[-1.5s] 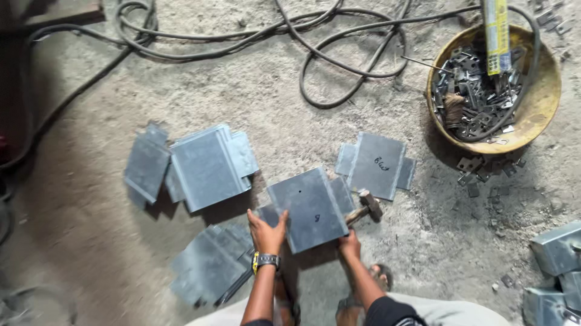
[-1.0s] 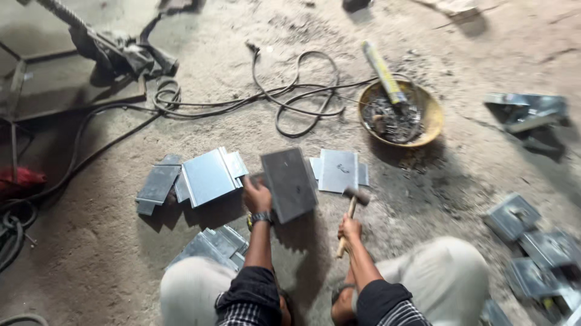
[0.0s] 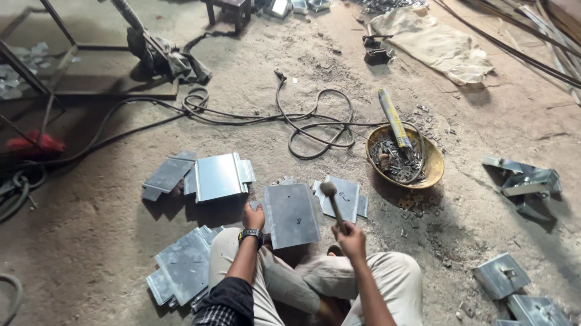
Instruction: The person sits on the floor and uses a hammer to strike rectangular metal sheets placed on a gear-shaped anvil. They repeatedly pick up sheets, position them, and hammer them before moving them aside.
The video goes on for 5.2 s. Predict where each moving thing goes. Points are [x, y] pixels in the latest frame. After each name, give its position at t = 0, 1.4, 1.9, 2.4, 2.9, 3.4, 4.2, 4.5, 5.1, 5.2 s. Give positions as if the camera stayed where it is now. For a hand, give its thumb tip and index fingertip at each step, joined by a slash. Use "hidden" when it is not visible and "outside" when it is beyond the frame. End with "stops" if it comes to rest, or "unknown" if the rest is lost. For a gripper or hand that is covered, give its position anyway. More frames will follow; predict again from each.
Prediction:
galvanized metal sheet with side tabs, marked 8: [291, 215] [289, 213] [288, 211] [288, 208] [290, 209] [289, 209] [285, 198] stops
hammer with wooden handle: [335, 207] [335, 205] [336, 208] [328, 211] [328, 208] [336, 213] [332, 224] [338, 221] [320, 219] [324, 216]
right hand: [332, 230]/[335, 230] [333, 220]/[329, 232] [335, 224]/[332, 237] [328, 227]/[327, 242] [326, 226]/[324, 233] [335, 228]/[332, 239] [329, 232]/[327, 238] [335, 235]/[332, 242] [330, 235]/[328, 247] [329, 236]/[327, 249]

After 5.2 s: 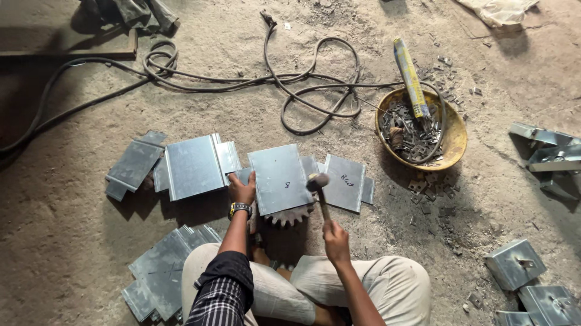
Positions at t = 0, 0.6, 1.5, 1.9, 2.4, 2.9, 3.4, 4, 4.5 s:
galvanized metal sheet with side tabs, marked 8: [281, 179] [279, 179] [284, 184] [281, 183] [279, 182] [283, 192] [285, 205] stops
hammer with wooden handle: [322, 201] [326, 206] [329, 212] [329, 210] [324, 213] [335, 206] [325, 200] [342, 205] [337, 210]
left hand: [255, 173]/[236, 176] [255, 172]/[236, 173] [258, 175]/[241, 176] [255, 177]/[238, 178] [255, 175]/[237, 177] [259, 185]/[240, 183] [260, 193]/[238, 191] [259, 198]/[237, 197] [259, 198]/[238, 197]
right hand: [328, 223]/[324, 235] [335, 226]/[326, 239] [328, 228]/[327, 238] [332, 230]/[327, 235] [328, 234]/[328, 243] [333, 229]/[330, 239] [326, 220]/[321, 228] [330, 215]/[329, 221] [329, 220]/[327, 225]

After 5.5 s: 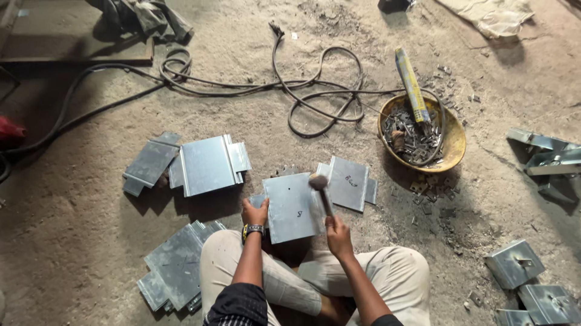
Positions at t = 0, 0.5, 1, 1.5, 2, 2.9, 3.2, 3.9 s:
galvanized metal sheet with side tabs, marked 8: [293, 207] [294, 209] [295, 210] [293, 206] [290, 197] [288, 184] [286, 184] [287, 180]
hammer with wooden handle: [325, 200] [326, 196] [333, 188] [329, 193] [331, 189] [332, 192] [324, 197] [347, 202]
left hand: [268, 196]/[246, 195] [268, 199]/[247, 198] [269, 200]/[249, 199] [268, 196]/[246, 195] [264, 190]/[245, 193] [262, 179]/[244, 183] [262, 176]/[244, 181] [261, 172]/[242, 176]
right hand: [332, 214]/[329, 219] [329, 215]/[327, 210] [334, 210]/[334, 199] [335, 220]/[334, 208] [336, 216]/[334, 204] [337, 218]/[335, 206] [333, 219]/[332, 210] [346, 227]/[347, 213]

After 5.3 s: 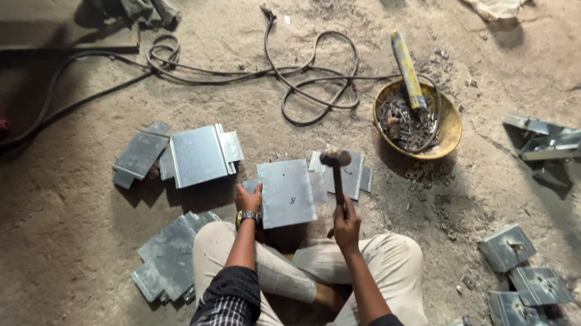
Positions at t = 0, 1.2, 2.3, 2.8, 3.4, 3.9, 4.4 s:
galvanized metal sheet with side tabs, marked 8: [287, 193] [271, 188] [271, 190] [267, 182] [308, 191] [306, 187] [284, 195]
hammer with wooden handle: [338, 182] [324, 181] [322, 193] [334, 187] [364, 184] [362, 180] [350, 186]
left hand: [261, 184]/[240, 184] [243, 179]/[223, 181] [243, 179]/[225, 183] [233, 189]/[224, 195] [306, 186]/[280, 159] [283, 188]/[266, 162] [268, 201]/[239, 193]
right hand: [336, 209]/[333, 199] [323, 204]/[322, 196] [328, 214]/[329, 206] [340, 210]/[338, 204] [364, 206]/[361, 200] [361, 206]/[360, 199] [352, 208]/[351, 201]

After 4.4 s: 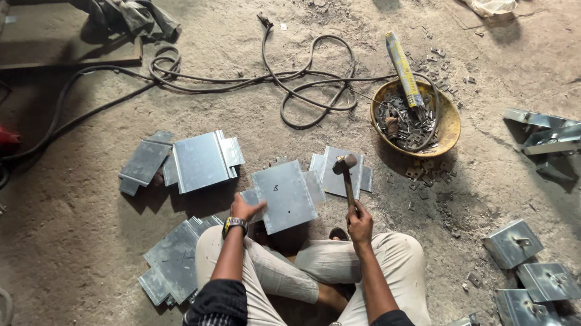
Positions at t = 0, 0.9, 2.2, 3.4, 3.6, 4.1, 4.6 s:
galvanized metal sheet with side tabs, marked 8: [284, 197] [286, 198] [284, 190] [283, 184] [282, 182] [282, 180] [279, 174]
hammer with wooden handle: [349, 186] [328, 174] [326, 182] [325, 192] [326, 190] [332, 189] [332, 196]
left hand: [268, 203]/[240, 195] [263, 196]/[243, 194] [262, 185]/[242, 188] [261, 180]/[243, 184] [260, 177]/[241, 181] [258, 174]/[239, 175] [257, 170]/[238, 174]
right hand: [351, 208]/[349, 201] [330, 203]/[327, 194] [326, 208]/[325, 202] [326, 210]/[325, 205] [327, 210]/[324, 207] [331, 209]/[329, 212] [330, 215]/[327, 222]

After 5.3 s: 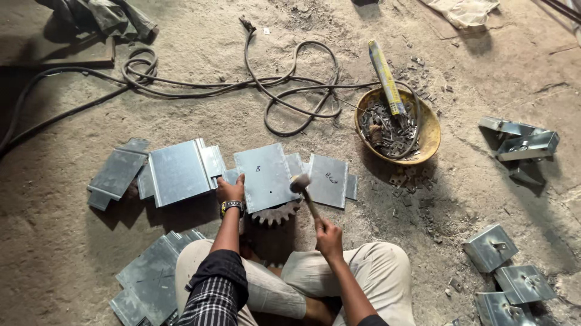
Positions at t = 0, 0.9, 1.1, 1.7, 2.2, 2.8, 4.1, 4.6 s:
galvanized metal sheet with side tabs, marked 8: [267, 177] [264, 177] [263, 175] [260, 184] [255, 195] [255, 192] [254, 196] [261, 204]
hammer with wooden handle: [309, 202] [307, 198] [316, 203] [309, 210] [308, 200] [317, 198] [309, 207] [317, 187]
left hand: [244, 174]/[223, 180] [243, 172]/[219, 175] [242, 171]/[219, 175] [237, 177]/[214, 180] [232, 193]/[212, 197] [230, 192]/[211, 197] [231, 194]/[212, 200] [236, 201]/[215, 205]
right hand: [320, 222]/[318, 231] [320, 221]/[317, 226] [323, 223]/[319, 227] [319, 227]/[317, 233] [315, 220]/[314, 222] [322, 224]/[317, 226] [317, 226]/[316, 230] [315, 210]/[312, 206]

